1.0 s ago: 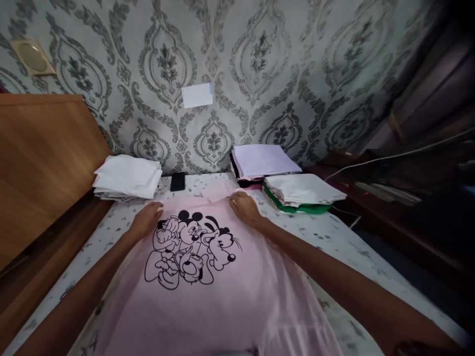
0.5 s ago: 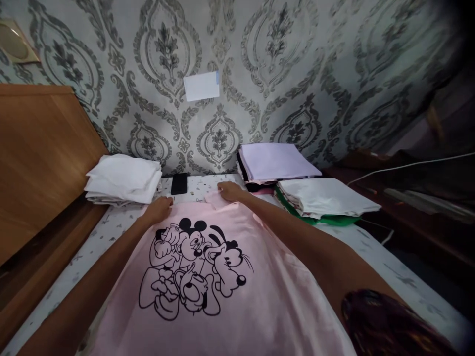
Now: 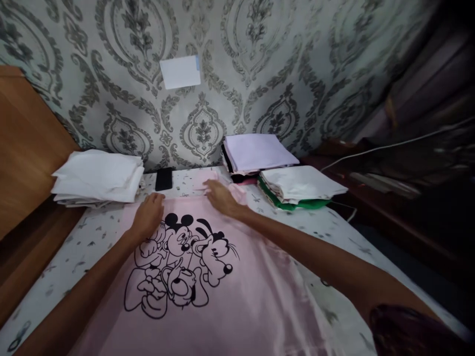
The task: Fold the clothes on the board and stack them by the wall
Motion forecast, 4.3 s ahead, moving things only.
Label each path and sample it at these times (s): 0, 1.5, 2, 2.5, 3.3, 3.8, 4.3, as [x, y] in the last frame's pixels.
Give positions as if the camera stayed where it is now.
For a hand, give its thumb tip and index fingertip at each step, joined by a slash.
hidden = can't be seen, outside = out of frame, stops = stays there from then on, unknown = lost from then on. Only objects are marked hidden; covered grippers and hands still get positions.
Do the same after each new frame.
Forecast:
right hand: [210, 194]/[203, 185] [231, 200]/[230, 194] [223, 201]/[219, 194] [222, 203]/[219, 197] [253, 248]/[251, 231] [264, 245]/[258, 232] [270, 245]/[265, 236]

